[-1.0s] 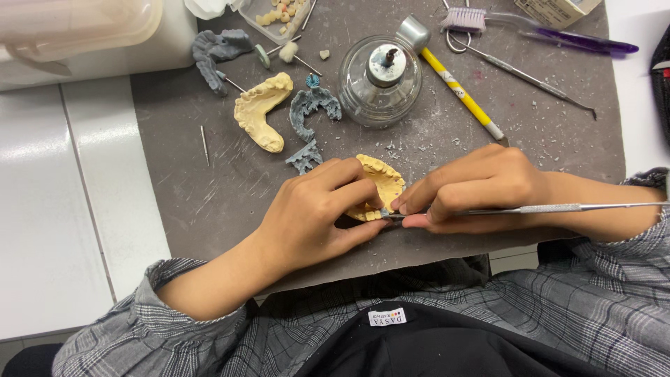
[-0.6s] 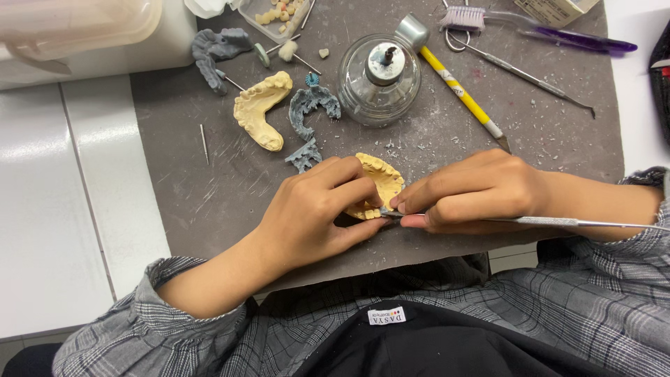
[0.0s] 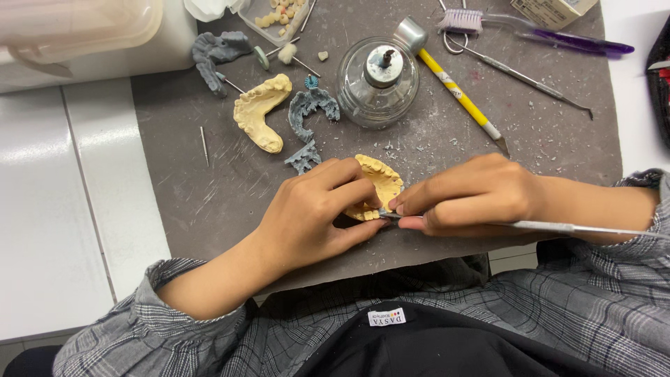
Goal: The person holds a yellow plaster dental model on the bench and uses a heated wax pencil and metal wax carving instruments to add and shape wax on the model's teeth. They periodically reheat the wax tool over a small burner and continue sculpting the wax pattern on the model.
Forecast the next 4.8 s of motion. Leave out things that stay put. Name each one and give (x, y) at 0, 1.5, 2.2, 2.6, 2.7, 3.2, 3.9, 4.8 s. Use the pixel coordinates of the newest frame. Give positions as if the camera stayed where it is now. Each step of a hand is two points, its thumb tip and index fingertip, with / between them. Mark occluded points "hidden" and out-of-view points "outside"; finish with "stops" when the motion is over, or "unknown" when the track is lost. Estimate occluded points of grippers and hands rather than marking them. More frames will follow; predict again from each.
yellow plaster dental model with a hole in the palate: (378, 187) (378, 183) (380, 186) (390, 205) (390, 208) stops
long double-ended metal wax carver: (529, 224) (524, 231) (529, 177) (529, 173) (531, 184) (529, 212) stops
left hand: (378, 224)/(369, 198) (378, 227)/(370, 201) (357, 200)/(359, 150) (383, 237)/(380, 160) (383, 243)/(380, 162) (386, 245)/(387, 175) stops
right hand: (412, 230)/(433, 220) (411, 220)/(437, 212) (423, 206)/(442, 189) (423, 187)/(434, 175) (424, 194)/(433, 182) (416, 201)/(420, 194) (417, 203)/(419, 196) (422, 204)/(428, 198)

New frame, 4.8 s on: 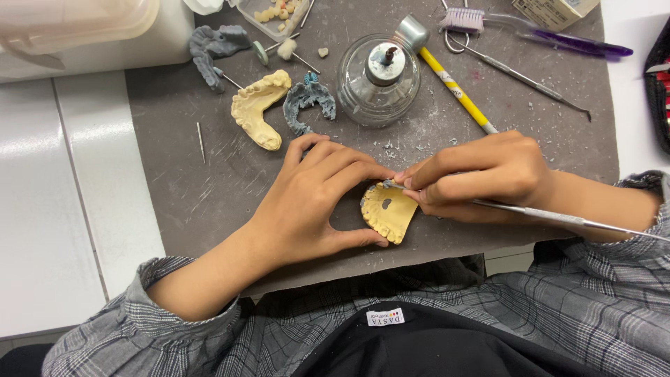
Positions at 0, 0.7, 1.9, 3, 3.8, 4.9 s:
long double-ended metal wax carver: (531, 212) (523, 234) (530, 186) (536, 199) (529, 201) (520, 223)
left hand: (382, 246)/(387, 176) (382, 245)/(387, 176) (379, 219)/(365, 179) (375, 243)/(378, 165) (370, 241)/(385, 174) (372, 242)/(388, 176)
right hand: (421, 203)/(427, 197) (416, 200)/(435, 198) (418, 167)/(433, 162) (434, 198)/(444, 191) (428, 201)/(437, 192) (428, 209)/(436, 199)

